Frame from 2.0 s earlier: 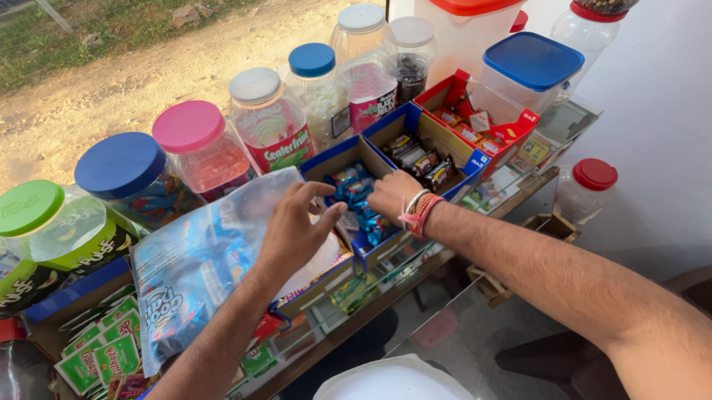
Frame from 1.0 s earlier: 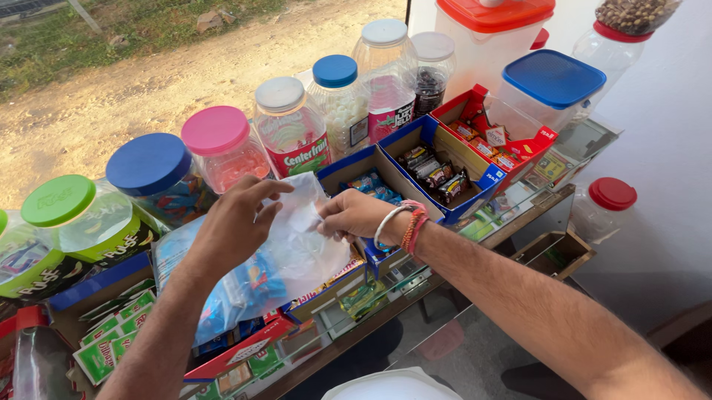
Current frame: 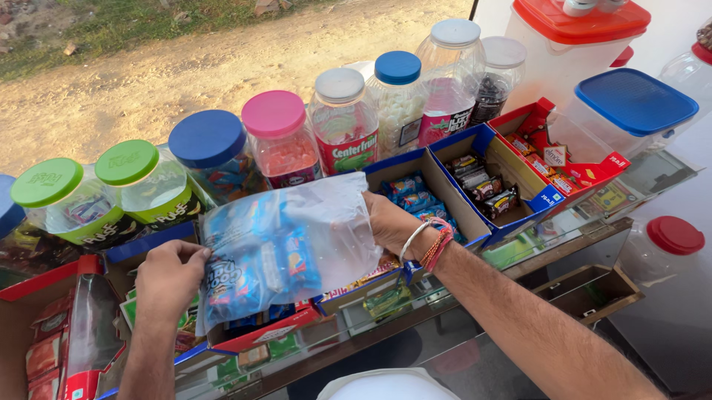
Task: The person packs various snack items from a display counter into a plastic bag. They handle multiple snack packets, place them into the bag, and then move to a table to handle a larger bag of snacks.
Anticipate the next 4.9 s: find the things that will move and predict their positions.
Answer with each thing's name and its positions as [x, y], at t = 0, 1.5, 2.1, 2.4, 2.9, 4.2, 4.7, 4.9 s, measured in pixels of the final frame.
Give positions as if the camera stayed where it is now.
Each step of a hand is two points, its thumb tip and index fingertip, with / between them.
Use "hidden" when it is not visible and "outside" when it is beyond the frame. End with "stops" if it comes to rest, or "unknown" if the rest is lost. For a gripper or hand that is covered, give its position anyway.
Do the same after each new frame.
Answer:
translucent Good Day plastic bag: [287, 251] [281, 207] [282, 214] [277, 230] stops
left hand: [207, 251]/[199, 255] [193, 161]/[191, 176] [205, 164]/[182, 167] [189, 210]/[164, 209] [309, 225]/[300, 209] [319, 230]/[310, 203] [316, 239]/[314, 208] [314, 238]/[315, 209]
right hand: [336, 226]/[328, 207] [375, 175]/[350, 183] [376, 179]/[355, 195] [361, 202]/[350, 207] [350, 226]/[351, 199] [344, 229]/[357, 180] [331, 233]/[351, 185] [331, 231]/[351, 184]

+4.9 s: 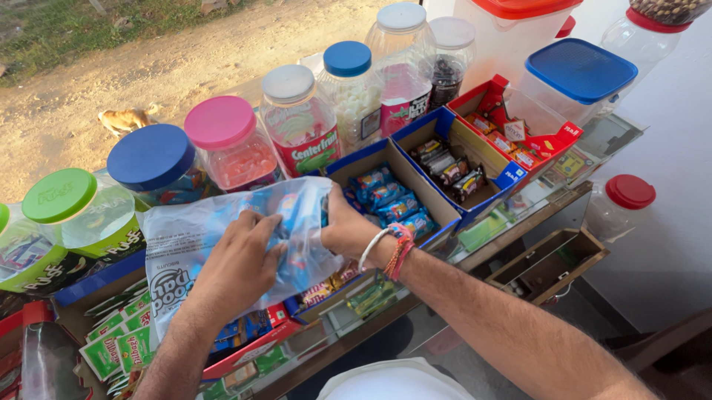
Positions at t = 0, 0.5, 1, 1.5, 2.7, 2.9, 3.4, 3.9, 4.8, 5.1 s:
blue biscuit packet: hidden [354, 179] [404, 153] [396, 166] [382, 180] [374, 184] [374, 181] [373, 185] [379, 180] [379, 178]
blue biscuit packet: hidden [337, 230] [373, 193] [323, 177] [328, 184] [328, 185] [328, 188] [328, 188] [359, 195] [372, 200]
left hand: [280, 250]/[278, 219] [286, 246]/[280, 218] [367, 206]/[355, 183] [322, 192]/[309, 175] [326, 199]/[315, 179] [325, 200]/[315, 180] [327, 202]/[316, 181] [327, 202]/[316, 182] [354, 211]/[342, 189] [368, 217]/[352, 197]
right hand: [298, 240]/[316, 187] [333, 205]/[351, 154] [385, 168]/[404, 136] [382, 187]/[406, 147] [393, 178]/[382, 165] [391, 178]/[368, 166] [387, 180]/[377, 163] [389, 176]/[377, 172] [391, 169]/[386, 168] [393, 179]/[395, 173]

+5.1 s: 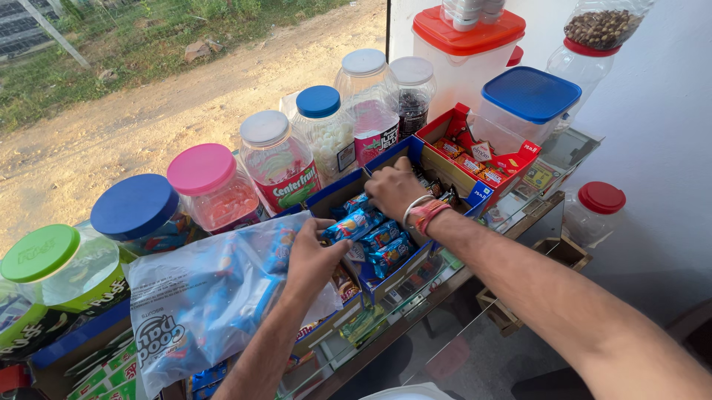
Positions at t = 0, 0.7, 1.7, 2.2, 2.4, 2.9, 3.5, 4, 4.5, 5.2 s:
blue biscuit packet: [352, 226] [372, 213] [369, 215] [369, 220] stops
blue biscuit packet: hidden hidden hidden hidden hidden hidden hidden hidden [369, 187] [383, 205]
blue biscuit packet: hidden hidden hidden hidden hidden hidden hidden hidden [339, 218] [313, 218]
left hand: [349, 242]/[333, 224] [366, 226]/[350, 204] [353, 217]/[350, 215] [287, 257]/[328, 239] [287, 261]/[308, 252] [253, 266]/[268, 245] [248, 282]/[262, 250] [250, 276]/[261, 249] [276, 245]/[272, 227] [307, 209]/[305, 210]
right hand: [371, 202]/[373, 196] [391, 206]/[383, 200] [389, 212]/[389, 211] [350, 237]/[347, 231] [337, 251]/[329, 252] [318, 256]/[300, 229] [315, 267]/[290, 251] [325, 276]/[310, 257] [355, 242]/[358, 210] [379, 216]/[371, 191]

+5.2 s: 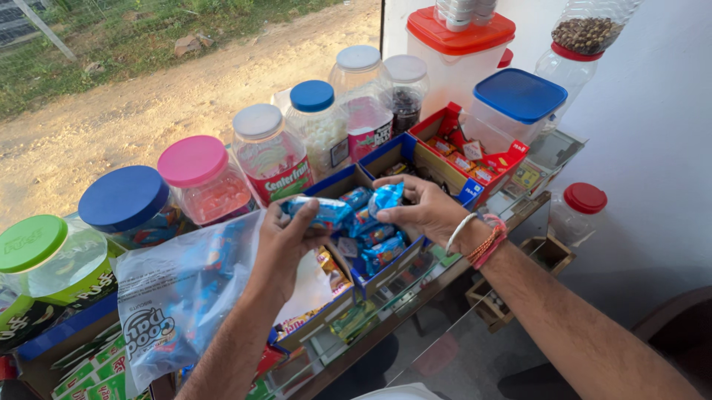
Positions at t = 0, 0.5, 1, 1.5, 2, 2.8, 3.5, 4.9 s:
blue biscuit packet: [386, 200] [383, 204] [378, 239] [384, 232] stops
blue biscuit packet: [317, 211] [320, 217] [326, 225] [334, 229] [383, 229] [392, 240] [397, 246] [407, 240]
left hand: [311, 202]/[309, 203] [312, 206]/[314, 213] [324, 220]/[315, 213] [339, 240]/[326, 213] [380, 228]/[363, 222] [388, 252]/[372, 259] [370, 260]/[371, 257] [253, 244]/[250, 223]
right hand: [382, 211]/[374, 186] [372, 214]/[389, 190] [389, 256]/[374, 223] [390, 224]/[383, 206] [394, 242]/[381, 214] [408, 250]/[392, 237] [401, 232]/[399, 228] [326, 252]/[320, 247]

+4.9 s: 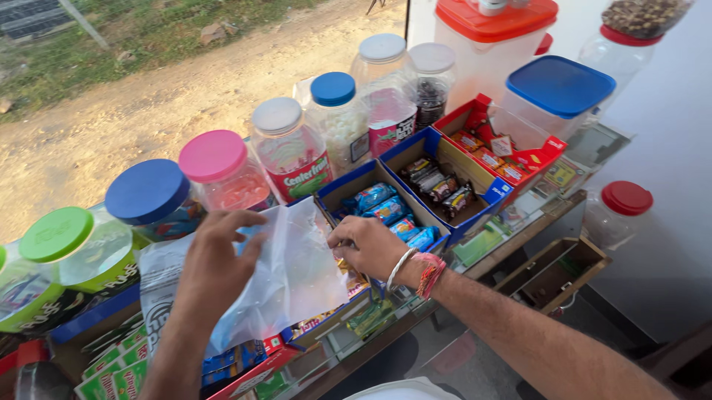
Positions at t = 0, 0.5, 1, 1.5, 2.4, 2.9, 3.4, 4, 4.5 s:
translucent Good Day plastic bag: [245, 280] [240, 286] [227, 254] [215, 266] [216, 278] [214, 278] stops
blue biscuit packet: hidden hidden hidden hidden hidden hidden [320, 239] [358, 205] [393, 194]
blue biscuit packet: hidden hidden hidden hidden hidden hidden [325, 278] [364, 246] [329, 214]
left hand: [262, 240]/[261, 219] [155, 302]/[131, 297] [142, 212]/[145, 213] [112, 236]/[102, 236] [306, 287]/[266, 225] [307, 285]/[268, 227] [305, 285]/[267, 228] [363, 267]/[335, 222] [340, 232]/[322, 225]
right hand: [336, 250]/[330, 244] [299, 250]/[297, 230] [326, 210]/[298, 214] [315, 259]/[308, 221] [314, 251]/[304, 220] [318, 254]/[306, 226] [313, 258]/[309, 224] [366, 219]/[367, 196] [410, 182]/[402, 200]

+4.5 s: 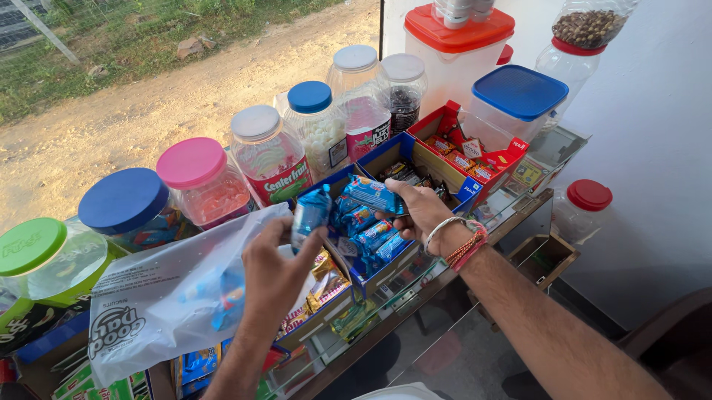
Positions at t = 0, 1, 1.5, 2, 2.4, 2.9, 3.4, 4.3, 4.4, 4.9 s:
blue biscuit packet: [374, 194] [344, 184] [348, 195] [352, 203] [353, 207] [352, 190] hidden hidden hidden hidden
blue biscuit packet: [311, 216] [286, 223] [316, 190] [328, 185] [324, 184] [322, 186] [334, 192] [360, 193] [360, 196] [367, 202]
left hand: [323, 232]/[305, 226] [296, 236]/[290, 235] [308, 193]/[318, 195] [323, 184]/[325, 193] [317, 184]/[320, 188] [315, 186]/[323, 185] [340, 206]/[318, 185] [349, 197]/[353, 209] [349, 197]/[352, 211] [327, 204]/[322, 200]
right hand: [389, 182]/[383, 200] [347, 179]/[351, 166] [359, 182]/[345, 180] [368, 194]/[346, 188] [371, 209]/[349, 186] [364, 229]/[342, 190] [377, 175]/[366, 172] [374, 200]/[368, 181] [370, 214]/[364, 182] [367, 223]/[382, 194]

